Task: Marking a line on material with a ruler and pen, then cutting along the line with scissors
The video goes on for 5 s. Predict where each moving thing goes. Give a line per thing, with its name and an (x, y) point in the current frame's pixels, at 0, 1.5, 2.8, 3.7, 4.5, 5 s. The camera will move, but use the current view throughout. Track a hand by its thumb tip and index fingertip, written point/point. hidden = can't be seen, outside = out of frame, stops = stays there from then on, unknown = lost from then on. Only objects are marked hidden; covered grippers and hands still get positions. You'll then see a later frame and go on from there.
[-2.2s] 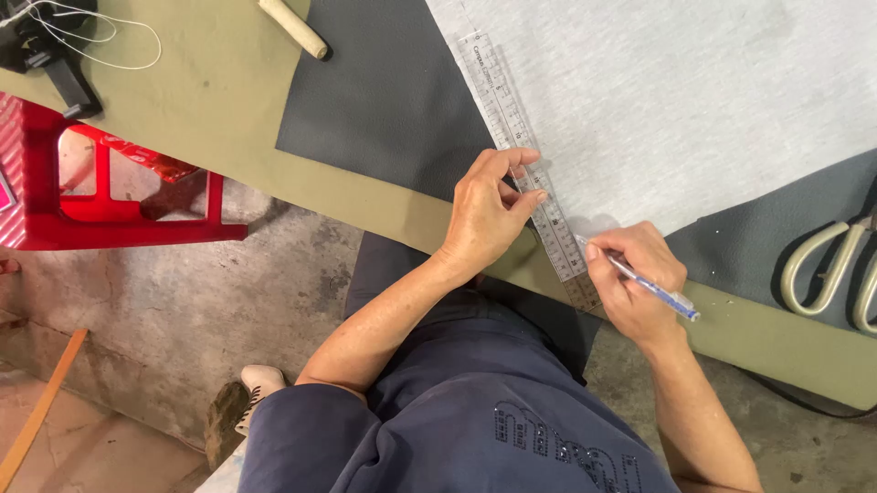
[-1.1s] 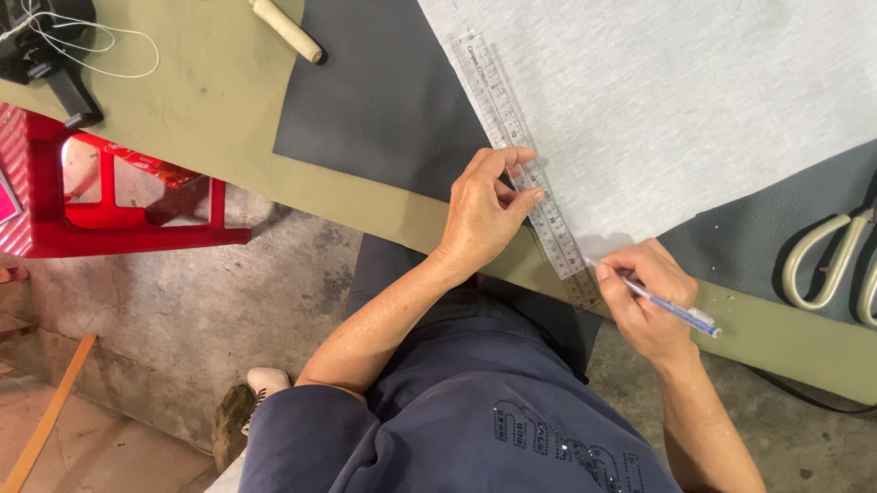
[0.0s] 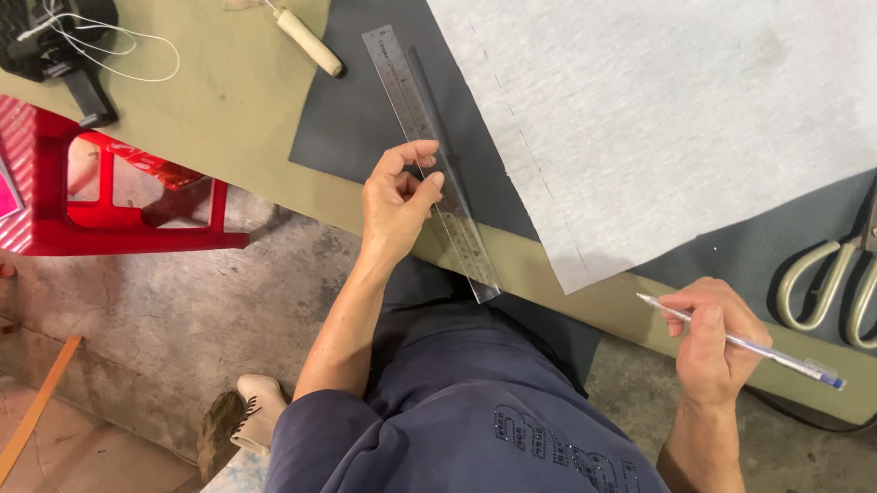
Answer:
clear plastic ruler: (432, 167) (529, 180) (527, 180) (527, 182) (405, 148) (376, 124)
blue and clear pen: (740, 341) (661, 224) (625, 238) (674, 230) (674, 217) (671, 209)
left hand: (436, 179)/(436, 149) (531, 200)/(526, 162) (531, 201)/(528, 167) (529, 203)/(527, 166) (400, 162)/(395, 129) (367, 142)/(366, 111)
right hand: (705, 304)/(663, 305) (612, 193)/(602, 198) (574, 203)/(575, 212) (617, 202)/(612, 215) (637, 191)/(621, 233) (638, 188)/(631, 235)

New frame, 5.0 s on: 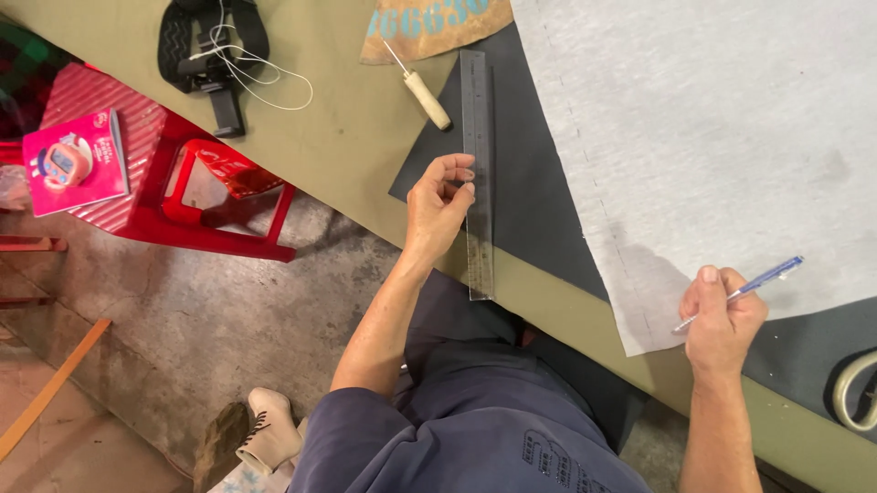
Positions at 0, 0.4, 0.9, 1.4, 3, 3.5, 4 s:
clear plastic ruler: (477, 175) (391, 113) (363, 62) (368, 70) stops
blue and clear pen: (740, 292) (735, 289) (736, 285) (739, 285) hidden hidden outside
white fabric sheet: (713, 144) (713, 144) (713, 144) (713, 144) (777, 90) (741, 93) (723, 124)
left hand: (467, 189)/(472, 164) (378, 109)/(374, 90) (347, 71)/(343, 48) (404, 72)/(400, 51) outside (484, 79)/(483, 54) (465, 110)/(472, 79)
right hand: (709, 268)/(698, 310) (703, 264)/(694, 311) (703, 261)/(695, 303) (709, 261)/(696, 300) outside unknown

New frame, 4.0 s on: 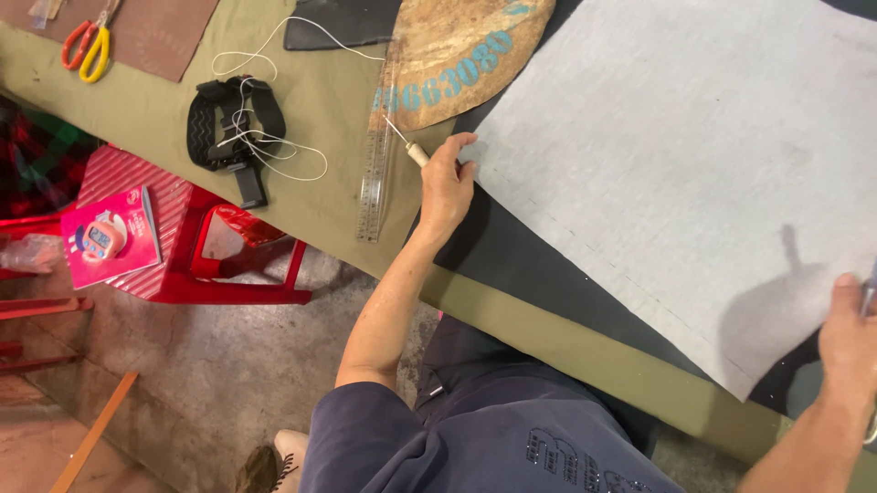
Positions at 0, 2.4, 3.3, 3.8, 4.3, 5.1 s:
blue and clear pen: (870, 290) (813, 336) stops
white fabric sheet: (699, 171) (718, 162) (745, 159) (761, 155) (760, 155) (748, 155)
large metal scissors: (876, 390) (876, 390) (876, 390) (876, 390) outside outside
left hand: (468, 166)/(473, 140) (538, 163)/(544, 128) (545, 193)/(550, 162) (549, 193)/(553, 160) (576, 207)/(553, 168) (581, 193)/(585, 170)
right hand: (849, 279)/(852, 287) outside outside unknown

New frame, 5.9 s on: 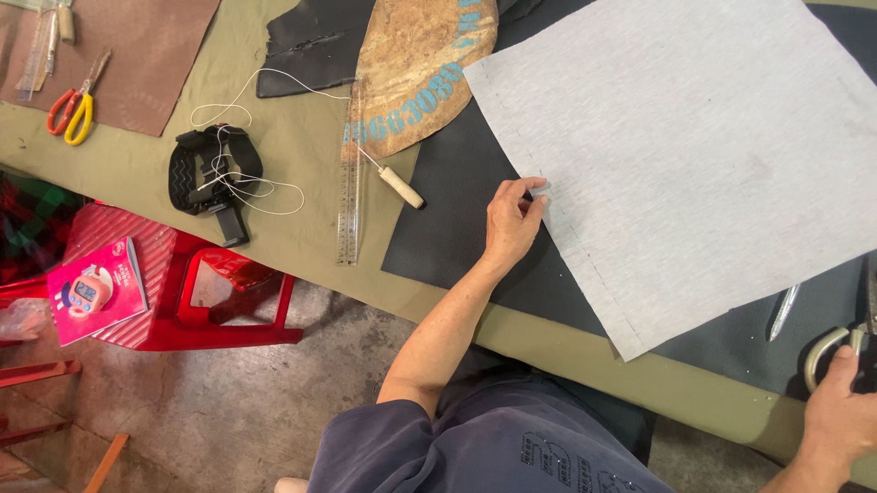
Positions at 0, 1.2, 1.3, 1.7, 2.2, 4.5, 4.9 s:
large metal scissors: (852, 340) (860, 334) (860, 333) (862, 329) (866, 328) (826, 435) (790, 383)
left hand: (542, 199)/(544, 183) (542, 198)/(545, 184) (543, 197)/(545, 184) (543, 197)/(546, 184) (543, 194)/(544, 160) (505, 125)/(510, 102) (515, 147)/(501, 114)
right hand: (848, 350)/(863, 385) (848, 353)/(869, 374) (849, 352)/(868, 378) (850, 353)/(876, 373) (848, 349)/outside (790, 456)/(838, 397) (771, 391)/(776, 381)

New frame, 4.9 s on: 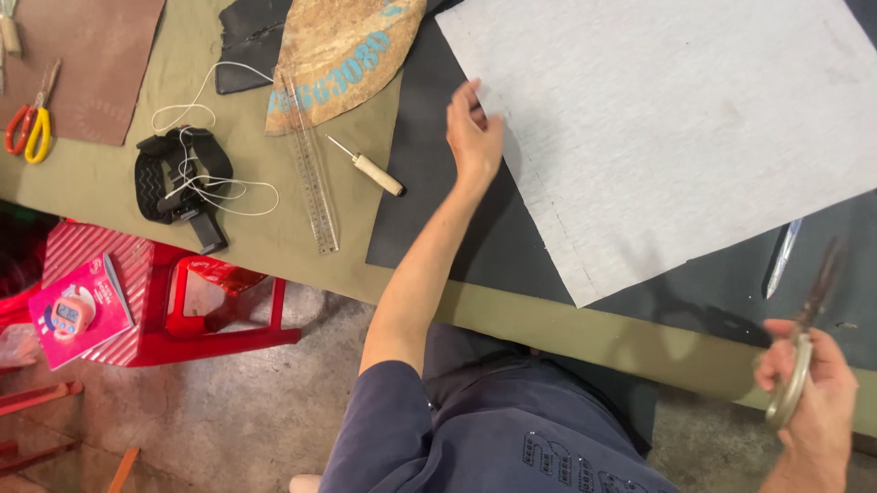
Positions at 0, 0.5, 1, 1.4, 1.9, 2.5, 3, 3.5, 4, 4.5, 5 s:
white fabric sheet: (658, 99) (652, 100) (663, 142) stops
large metal scissors: (802, 342) (704, 284) (669, 351) (795, 308) (831, 271) outside outside outside outside (867, 441) (797, 356)
left hand: (494, 117)/(476, 83) (574, 273)/(576, 249) (582, 285)/(583, 246) (560, 293)/(557, 253) (562, 292)/(557, 256) (564, 293)/(560, 257) (558, 294)/(554, 258) (564, 292)/(560, 257) (563, 293)/(560, 257) (560, 292)/(557, 256) (432, 262)/(432, 249)
right hand: (775, 346)/(779, 335) (741, 296)/(658, 298) (692, 354)/(635, 373) (757, 311)/(802, 322) (798, 286)/(828, 287) outside outside (844, 330)/outside outside outside/(842, 407) (815, 363)/(767, 336)

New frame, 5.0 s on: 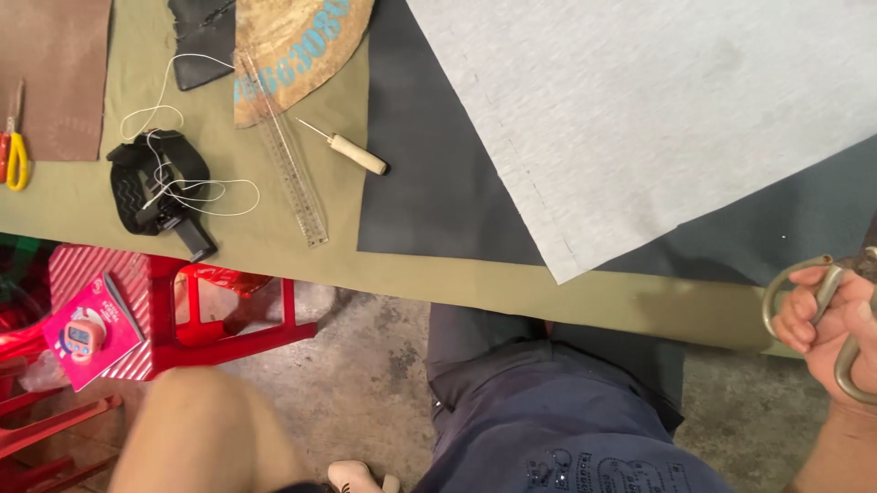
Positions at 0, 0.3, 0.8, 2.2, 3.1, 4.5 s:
white fabric sheet: (644, 82) (644, 82) (644, 82) (644, 82) (644, 82) (634, 109)
large metal scissors: (833, 299) (812, 269) (789, 277) (669, 279) (662, 306) (722, 356)
left hand: (386, 246)/(382, 232) (386, 238)/(383, 225) (419, 291)/(417, 277) (631, 248)/(647, 223) (613, 268)/(627, 241) (565, 284)/(567, 262)
right hand: (855, 305)/(797, 280) (806, 293)/(753, 268) (798, 295)/(730, 275) (741, 296)/(620, 321) (684, 331)/(623, 331) (737, 376)/(686, 379)

